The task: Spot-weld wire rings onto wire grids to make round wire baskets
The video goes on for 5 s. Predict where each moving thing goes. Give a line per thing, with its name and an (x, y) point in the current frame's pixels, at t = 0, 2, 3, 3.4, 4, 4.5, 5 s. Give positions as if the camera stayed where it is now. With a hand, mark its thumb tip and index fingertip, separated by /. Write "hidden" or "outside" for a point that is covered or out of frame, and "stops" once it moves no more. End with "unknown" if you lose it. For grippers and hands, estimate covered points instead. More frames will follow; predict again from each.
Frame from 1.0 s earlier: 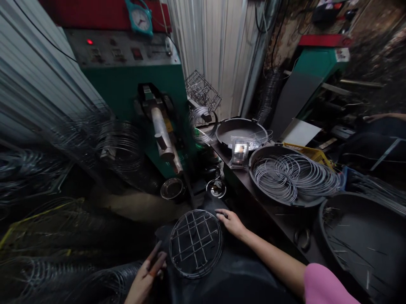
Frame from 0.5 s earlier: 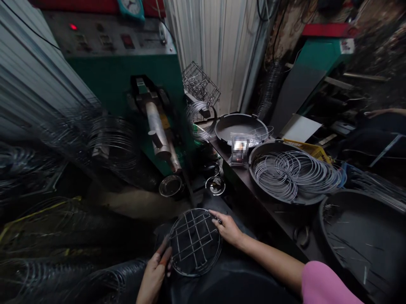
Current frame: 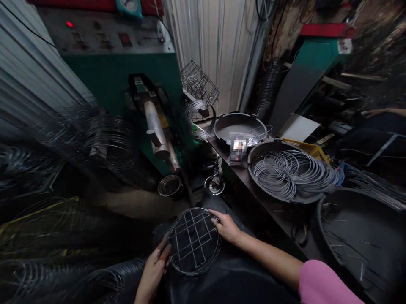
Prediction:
wire ring: hidden hidden (115, 248) (176, 238) (196, 247) (192, 232) (193, 237)
small dark metal tool: (216, 220) (215, 220) (220, 214) (232, 206) (220, 212) (221, 211) (215, 217)
left hand: (173, 244)/(171, 234) (192, 268)/(166, 238) (87, 258)/(75, 254) (154, 234)/(149, 242) (181, 229)/(184, 222) (168, 244)/(167, 229) (171, 240)/(168, 228)
right hand: (212, 220)/(205, 211) (212, 222)/(205, 211) (213, 215)/(210, 208) (219, 204)/(212, 200) (209, 215)/(203, 214) (213, 210)/(209, 208) (210, 218)/(205, 210)

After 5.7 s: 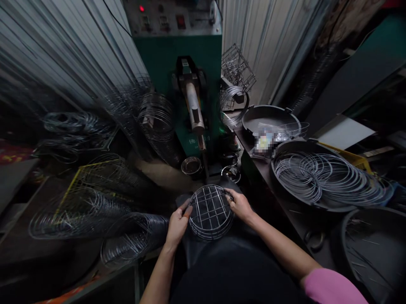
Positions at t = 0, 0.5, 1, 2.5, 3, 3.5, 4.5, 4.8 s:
round wire grid basket: (211, 212) (211, 213) (212, 213) (210, 219) (211, 232) (214, 206) (215, 175) (213, 175)
wire ring: (211, 209) (211, 211) (212, 212) (209, 218) (210, 228) hidden hidden hidden
small dark metal tool: (230, 198) (234, 201) hidden (239, 200) (244, 207) (247, 193) (222, 177) (221, 177)
left hand: (192, 205)/(191, 199) (192, 211)/(191, 204) (203, 227)/(187, 204) (211, 192)/(209, 193) (208, 209)/(208, 197) (206, 202)/(202, 183) (211, 182)/(208, 167) (210, 181)/(206, 165)
right hand: (226, 197)/(222, 190) (226, 201)/(223, 192) (226, 223)/(225, 193) (237, 192)/(236, 190) (244, 199)/(242, 197) (245, 192)/(242, 190) (219, 179)/(213, 177) (217, 180)/(211, 176)

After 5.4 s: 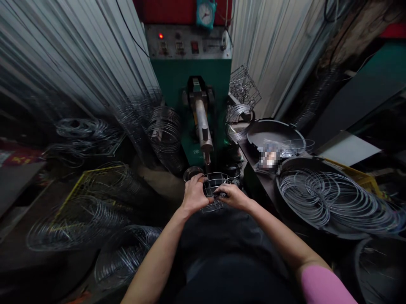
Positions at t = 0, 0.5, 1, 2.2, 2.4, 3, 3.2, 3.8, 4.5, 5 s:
round wire grid basket: (214, 191) (211, 184) (207, 180) (206, 170) (205, 169) (203, 169) (203, 170) (209, 185) (215, 192) (214, 189)
small dark metal tool: (222, 194) (216, 186) (213, 176) (231, 165) (235, 189) (241, 198) (240, 195) (234, 194) (224, 195) (223, 189)
left hand: (211, 197)/(208, 180) (207, 188)/(205, 173) (207, 179)/(202, 165) (206, 167)/(199, 156) (206, 167)/(200, 155) (196, 177)/(183, 161) (198, 178)/(185, 165) (207, 195)/(195, 175) (212, 197)/(208, 183) (211, 196)/(208, 179)
right hand: (218, 198)/(213, 195) (215, 189)/(210, 188) (211, 178)/(208, 177) (224, 165)/(225, 164) (237, 190)/(235, 188) (241, 190)/(241, 188) (243, 189)/(243, 189) (232, 200)/(228, 192) (221, 197)/(214, 192) (219, 194)/(215, 192)

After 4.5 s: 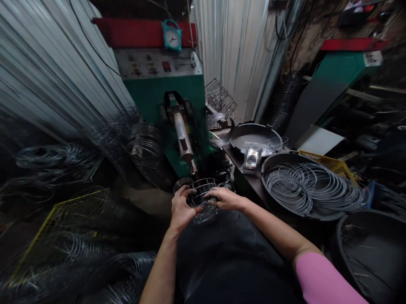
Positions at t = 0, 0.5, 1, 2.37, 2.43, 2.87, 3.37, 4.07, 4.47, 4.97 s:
round wire grid basket: (203, 199) (201, 197) (198, 194) (194, 183) (194, 184) (193, 179) (192, 184) (190, 191) (199, 199) (202, 202)
small dark metal tool: (212, 200) (211, 195) (209, 192) (201, 181) (200, 180) (214, 188) (226, 199) (231, 208) (213, 198) (211, 203)
left hand: (200, 205)/(195, 192) (200, 204)/(195, 188) (198, 200)/(193, 185) (193, 186)/(187, 173) (193, 184)/(187, 172) (191, 180)/(183, 170) unknown
right hand: (209, 203)/(202, 199) (207, 200)/(203, 199) (204, 198)/(201, 196) (198, 182)/(194, 181) (198, 180)/(194, 180) (208, 190)/(210, 188) (222, 194)/(222, 192) (229, 207)/(226, 205) (214, 202)/(209, 197) (208, 206)/(201, 204)

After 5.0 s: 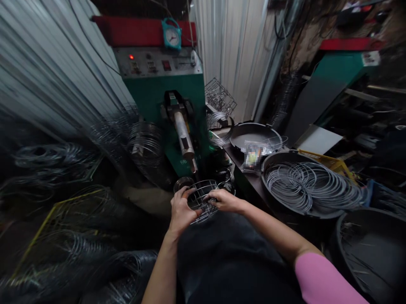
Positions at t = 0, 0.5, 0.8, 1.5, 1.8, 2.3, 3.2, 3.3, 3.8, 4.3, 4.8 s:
round wire grid basket: (203, 200) (200, 197) (199, 192) (196, 183) (193, 180) (192, 177) (192, 187) (194, 195) (202, 202) stops
small dark metal tool: (212, 201) (208, 199) (207, 195) (203, 182) (201, 177) (225, 193) (229, 205) (229, 204) (210, 192) (212, 192) (210, 200)
left hand: (199, 208)/(194, 189) (198, 204)/(192, 186) (196, 200)/(189, 182) (193, 187)/(186, 173) (193, 183)/(184, 170) (189, 177)/(179, 166) (184, 197)/(171, 186) (186, 204)/(172, 190) (200, 209)/(191, 186) (200, 209)/(193, 189) (199, 209)/(192, 191)
right hand: (209, 204)/(202, 203) (207, 202)/(200, 201) (207, 198)/(198, 197) (201, 184)/(196, 182) (200, 179)/(197, 175) (222, 190)/(223, 189) (228, 207)/(224, 206) (226, 206)/(222, 205) (208, 201)/(207, 195) (211, 202)/(210, 196) (206, 205)/(200, 205)

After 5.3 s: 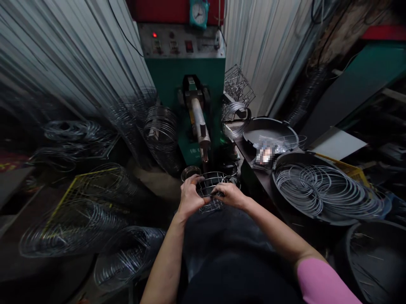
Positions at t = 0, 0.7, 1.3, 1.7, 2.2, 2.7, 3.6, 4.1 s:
round wire grid basket: (211, 191) (207, 177) (206, 174) (205, 168) (204, 167) (203, 167) (212, 188) (214, 192)
small dark metal tool: (218, 194) (211, 174) (211, 168) (230, 181) (238, 196) (238, 189) (223, 184) (221, 186)
left hand: (206, 197)/(204, 179) (203, 178)/(200, 164) (203, 171)/(199, 158) (204, 165)/(198, 154) unknown
right hand: (215, 197)/(210, 196) (209, 177)/(207, 176) (209, 169)/(206, 167) (229, 179)/(227, 176) (236, 188)/(237, 187) (237, 185)/(236, 184) (223, 194)/(219, 188) (221, 191)/(218, 185)

